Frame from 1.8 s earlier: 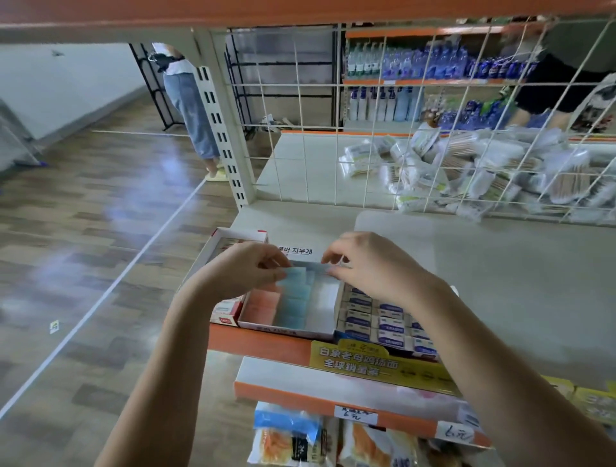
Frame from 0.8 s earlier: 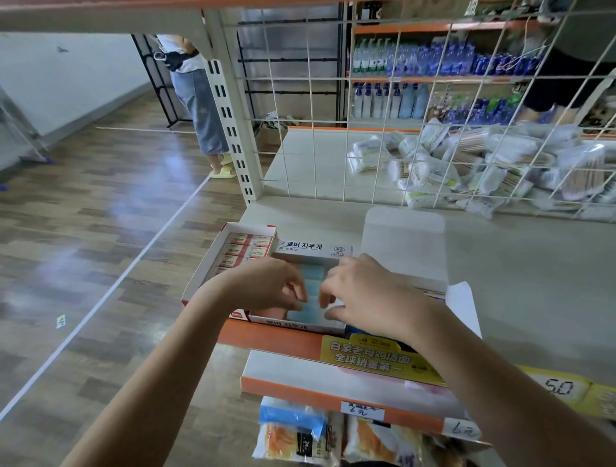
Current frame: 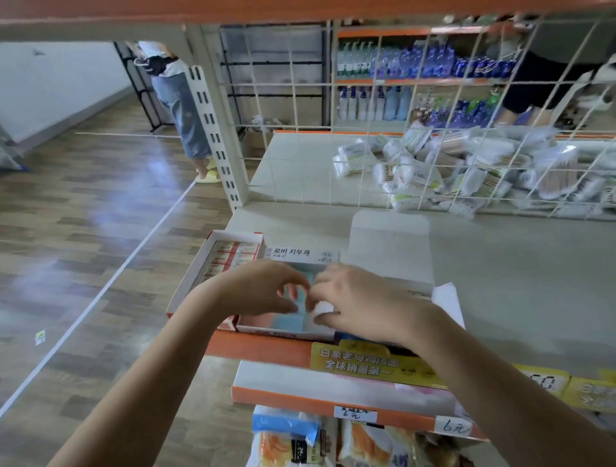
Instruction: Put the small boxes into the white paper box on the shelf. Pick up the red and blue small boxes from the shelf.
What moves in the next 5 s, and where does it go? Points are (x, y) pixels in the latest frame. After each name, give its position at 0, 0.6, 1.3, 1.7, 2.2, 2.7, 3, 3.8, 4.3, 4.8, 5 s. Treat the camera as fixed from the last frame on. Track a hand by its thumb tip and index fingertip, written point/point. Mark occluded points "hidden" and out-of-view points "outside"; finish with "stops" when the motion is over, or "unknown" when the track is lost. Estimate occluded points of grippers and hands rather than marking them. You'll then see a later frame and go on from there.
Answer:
small red and white box: hidden hidden hidden hidden outside outside outside (400, 295) (385, 305) stops
small blue and white box: hidden hidden hidden outside outside outside outside (452, 295) (425, 323) (430, 323) (428, 315)
left hand: (298, 304)/(312, 295) outside outside outside outside outside outside (403, 308)/(414, 281) (387, 311)/(399, 289) stops
right hand: (309, 310)/(302, 299) outside outside outside outside outside outside (443, 303)/(454, 289) (416, 325)/(424, 305) (416, 322)/(413, 311) (411, 313)/(409, 308)

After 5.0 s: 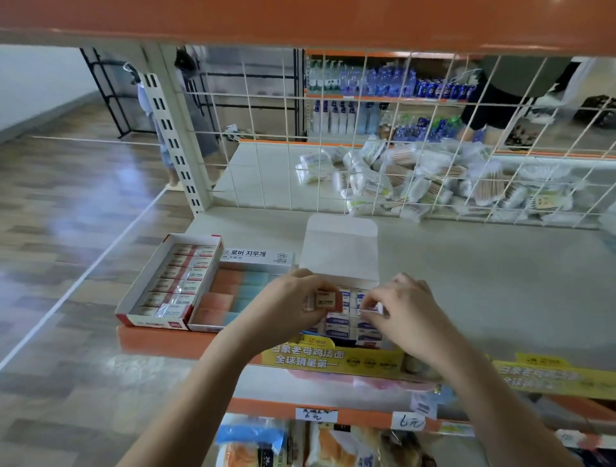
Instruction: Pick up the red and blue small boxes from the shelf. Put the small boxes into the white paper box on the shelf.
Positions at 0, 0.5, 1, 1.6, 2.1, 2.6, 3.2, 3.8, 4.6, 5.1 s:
small red and white box: (328, 301) (234, 269) (144, 297) (142, 295) (150, 304) hidden hidden hidden hidden hidden
left hand: (331, 307)/(341, 286) (235, 281)/(244, 253) (150, 302)/(161, 284) (148, 305)/(162, 295) (148, 306)/(168, 300) (233, 255)/(242, 246) outside outside outside outside
right hand: (355, 306)/(354, 303) (280, 285)/(274, 267) (184, 310)/(186, 284) (162, 316)/(167, 308) (167, 314)/(172, 309) (237, 276)/(246, 258) outside outside outside outside

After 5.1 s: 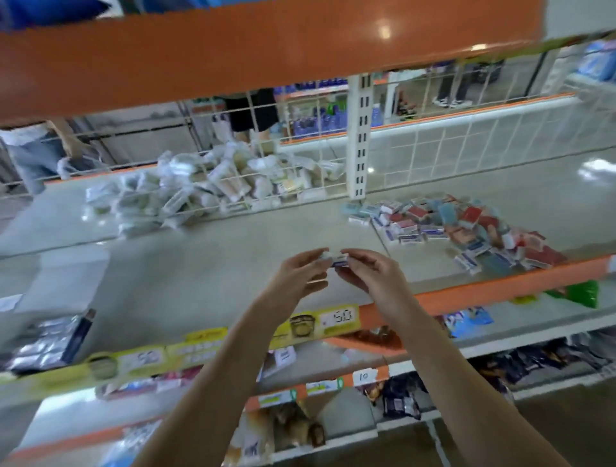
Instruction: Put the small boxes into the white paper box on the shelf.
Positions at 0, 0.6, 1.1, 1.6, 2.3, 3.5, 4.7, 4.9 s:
light blue eraser: (324, 257) (100, 317) outside outside outside outside hidden hidden
small blue and white box: (340, 261) (146, 310) (13, 321) (1, 331) (15, 334) hidden hidden hidden
left hand: (330, 260)/(332, 252) (85, 309)/(99, 307) outside outside outside outside (141, 295)/(167, 267) (256, 314)/(276, 281)
right hand: (349, 261)/(342, 254) (162, 304)/(143, 297) (26, 329)/(10, 312) (6, 330)/(4, 322) (9, 333)/(17, 328) outside (173, 288)/(187, 268) (281, 307)/(295, 279)

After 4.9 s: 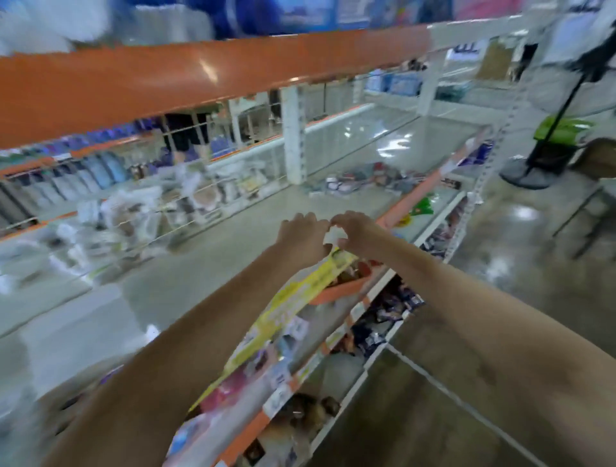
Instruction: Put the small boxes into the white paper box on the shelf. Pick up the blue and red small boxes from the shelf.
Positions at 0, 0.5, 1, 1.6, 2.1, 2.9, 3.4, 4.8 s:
light blue eraser: hidden hidden (347, 192) (313, 208) (334, 266) (385, 405) stops
small red and white box: hidden (390, 160) (381, 165) (375, 161) (338, 206) (349, 207) (366, 166) (316, 248)
left hand: (332, 242)/(327, 221) (395, 198)/(386, 186) (357, 178)/(364, 167) (360, 183)/(350, 173) (329, 216)/(326, 222) (338, 218)/(334, 221) (354, 180)/(347, 180) (301, 270)/(316, 276)
right hand: (335, 239)/(329, 222) (413, 204)/(408, 190) (391, 167)/(377, 160) (376, 164)/(366, 157) (342, 206)/(330, 205) (351, 206)/(342, 205) (369, 169)/(360, 166) (312, 237)/(316, 250)

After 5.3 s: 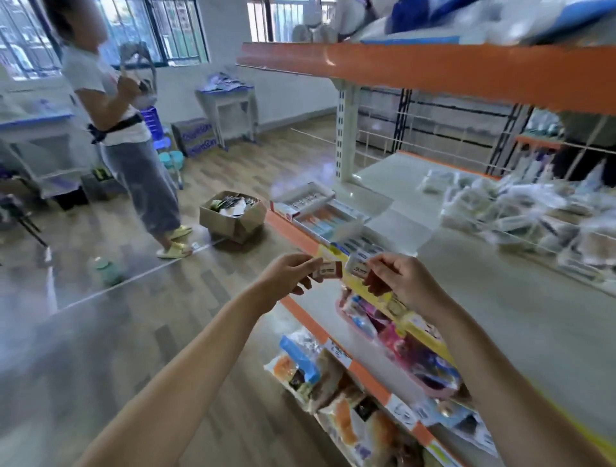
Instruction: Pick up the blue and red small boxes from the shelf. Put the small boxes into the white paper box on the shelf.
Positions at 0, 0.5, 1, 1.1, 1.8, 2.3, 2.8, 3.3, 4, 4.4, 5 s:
small red and white box: (359, 269) (304, 188) (296, 192) (294, 194) (293, 197) (292, 196) hidden hidden hidden hidden hidden
small red and white box: (329, 270) (286, 191) (286, 175) (289, 177) (293, 181) (298, 191) (300, 207) (301, 209) (301, 209) hidden hidden
left hand: (320, 258)/(326, 271) (282, 183)/(285, 187) (287, 169)/(286, 171) (290, 171)/(289, 172) (294, 174)/(296, 179) (299, 183)/(303, 187) (305, 199)/(308, 203) (301, 206)/(308, 209) (302, 209)/(307, 210) (330, 193)/(335, 196) (499, 378)/(543, 379)
right hand: (370, 262)/(362, 268) (312, 184)/(308, 186) (301, 186)/(303, 191) (298, 189)/(301, 195) (292, 197)/(293, 199) (309, 194)/(312, 194) (312, 201)/(314, 202) (312, 203)/(313, 203) (313, 203)/(314, 203) (333, 196)/(337, 194) (526, 411)/(556, 409)

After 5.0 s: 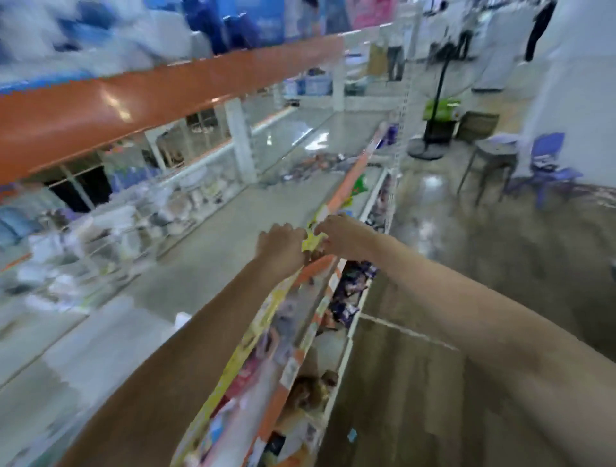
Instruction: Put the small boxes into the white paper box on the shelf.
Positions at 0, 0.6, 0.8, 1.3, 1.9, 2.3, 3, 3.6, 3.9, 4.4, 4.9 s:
small red and white box: hidden hidden hidden hidden (342, 150) (349, 148) (340, 156) (310, 212) (288, 294) outside outside
small red and white box: hidden hidden hidden (352, 154) (353, 149) (355, 141) (349, 151) (316, 202) (290, 272) (105, 441) outside
left hand: (312, 249)/(304, 234) (355, 183)/(349, 180) (344, 166)/(336, 160) (341, 159)/(334, 152) (344, 151)/(335, 147) (345, 149)/(345, 147) (333, 149)/(333, 154) (298, 211)/(311, 215) (272, 301)/(294, 304) outside outside
right hand: (323, 242)/(314, 234) (375, 182)/(367, 175) (364, 164)/(357, 159) (352, 159)/(349, 155) (354, 151)/(348, 146) (355, 142)/(350, 139) (350, 148)/(347, 152) (314, 199)/(314, 201) (286, 266)/(294, 268) (103, 424)/(108, 431) outside

